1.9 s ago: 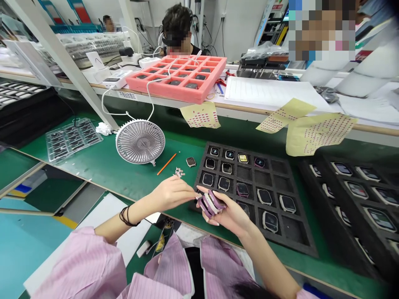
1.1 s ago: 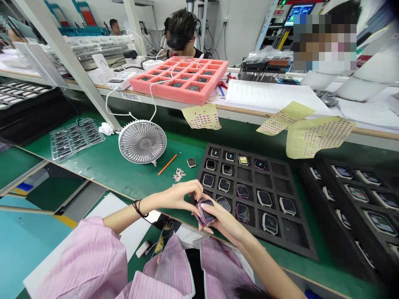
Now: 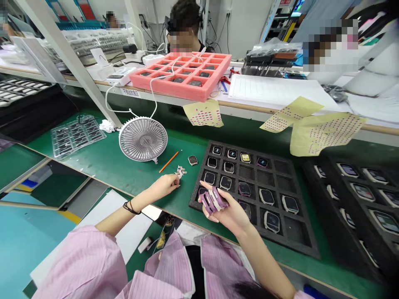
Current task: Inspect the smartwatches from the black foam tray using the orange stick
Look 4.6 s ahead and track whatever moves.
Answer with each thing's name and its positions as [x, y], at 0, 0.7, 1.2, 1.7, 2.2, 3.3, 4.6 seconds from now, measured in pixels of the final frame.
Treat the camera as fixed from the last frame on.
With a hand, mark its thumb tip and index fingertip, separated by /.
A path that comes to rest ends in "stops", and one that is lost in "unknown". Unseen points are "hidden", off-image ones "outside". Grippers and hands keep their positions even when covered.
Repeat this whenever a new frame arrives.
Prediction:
stack of purple and silver smartwatches: [213, 201] [210, 211] [208, 216] [210, 217] [226, 209] [259, 199] [260, 199]
left hand: [179, 184]/[178, 186] [208, 206]/[207, 207] [213, 211]/[208, 211] [211, 212]/[208, 208] [225, 211]/[225, 194] [257, 210]/[269, 191] [234, 185]/[239, 177]
right hand: [215, 188]/[199, 181] [209, 193]/[199, 207] [208, 196]/[199, 213] [211, 198]/[201, 214] [224, 198]/[215, 194] [257, 201]/[249, 189] [251, 200]/[250, 188]

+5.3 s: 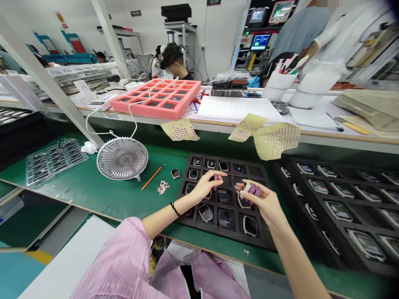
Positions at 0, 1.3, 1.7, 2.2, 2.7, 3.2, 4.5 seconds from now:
stack of purple and silver smartwatches: [251, 192] [247, 171] [247, 172] [262, 171] [254, 168] [254, 169] hidden
left hand: [222, 183]/[226, 176] [230, 178]/[234, 170] [235, 182]/[237, 166] [249, 181]/[252, 167] [263, 193]/[262, 179] [236, 180]/[240, 174] [226, 167]/[225, 165]
right hand: [240, 192]/[242, 181] [238, 171]/[241, 165] [239, 171]/[240, 166] [258, 162]/[252, 162] [252, 162]/[251, 160] [257, 166]/[254, 165] [225, 170]/[225, 164]

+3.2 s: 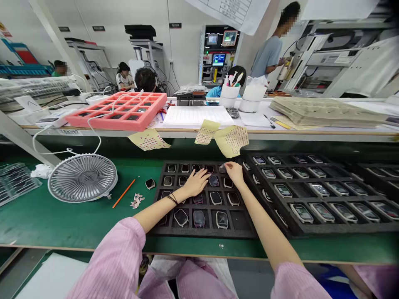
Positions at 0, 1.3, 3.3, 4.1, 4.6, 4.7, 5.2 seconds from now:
orange stick: [123, 193] [123, 193] [123, 193] [123, 193] [126, 192] [126, 195] [122, 202]
smartwatch with yellow screen: hidden [202, 170] hidden [198, 178] [192, 184] [191, 184] [182, 190]
clear plastic tray of black parts: [14, 182] [14, 182] [13, 231] [3, 222] stops
left hand: [207, 181]/[211, 175] [197, 171]/[197, 169] [66, 230]/[72, 212] [66, 227]/[72, 214] [122, 199]/[128, 194] [124, 201]/[128, 196] [121, 208]/[134, 202]
right hand: [225, 165]/[222, 165] [197, 174]/[198, 168] unknown

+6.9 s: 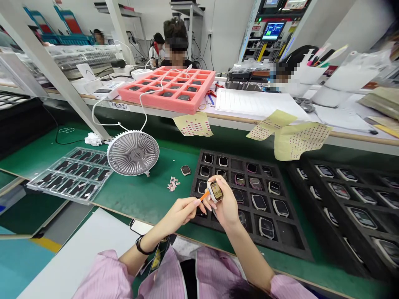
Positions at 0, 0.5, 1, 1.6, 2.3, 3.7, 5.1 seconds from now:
orange stick: [202, 199] [203, 199] [202, 200] [202, 200] [201, 203] [178, 174] [62, 191]
smartwatch with yellow screen: [216, 191] [211, 196] [213, 195] [213, 194] [210, 200] [200, 204] [212, 210]
left hand: [200, 200]/[202, 215] [201, 199]/[204, 214] [201, 200]/[204, 216] [201, 201]/[205, 216] [202, 204]/[203, 219] [178, 170]/[193, 188] [69, 190]/[73, 193]
right hand: [216, 179]/[210, 184] [207, 182]/[207, 187] [209, 181]/[210, 188] [211, 180]/[210, 187] [204, 185]/[207, 195] [189, 205]/[189, 201] [202, 213]/[203, 206]

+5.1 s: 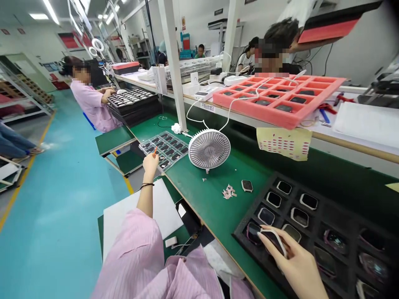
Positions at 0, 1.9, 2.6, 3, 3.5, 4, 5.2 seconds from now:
orange stick: [155, 154] [179, 152] [291, 221] [298, 240] [283, 220] [278, 222] hidden
smartwatch with yellow screen: [274, 242] [295, 235] [307, 239] [313, 241] [313, 237] [323, 247] outside
left hand: [158, 155]/[159, 158] [188, 154]/[185, 148] [294, 224]/[298, 221] [298, 233]/[311, 237] [284, 214]/[293, 212] [279, 217]/[287, 223] [221, 177]/[224, 170]
right hand: [260, 236]/[261, 230] [301, 226]/[289, 224] [310, 235]/[303, 229] [316, 237]/[306, 230] [315, 225]/[310, 226] [308, 231]/[327, 226] [368, 269]/[385, 263]

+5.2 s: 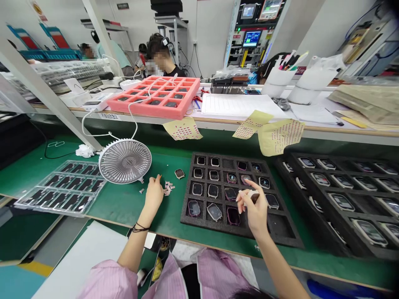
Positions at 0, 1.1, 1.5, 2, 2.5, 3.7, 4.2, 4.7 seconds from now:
smartwatch with yellow screen: [254, 199] [256, 196] [256, 195] [265, 202] [273, 204] [280, 204] [270, 202] [267, 204]
silver smartwatch: [198, 173] [198, 173] [198, 173] [198, 173] [201, 171] [216, 172] [199, 187] [199, 189]
silver smartwatch: [214, 175] [214, 175] [214, 175] [214, 175] [214, 175] [217, 174] [200, 188] [200, 191]
left hand: [157, 184]/[158, 175] [140, 189]/[143, 189] [163, 185]/[165, 185] [198, 177]/[201, 171] [199, 176]/[201, 169] [216, 178]/[219, 169] [195, 193]/[202, 186] [194, 193]/[204, 184]
right hand: [240, 190]/[244, 182] [241, 189]/[245, 181] [242, 190]/[245, 182] [250, 195]/[253, 186] [259, 197]/[260, 188] [265, 197]/[265, 188] [255, 197]/[256, 188] [252, 198]/[253, 189]

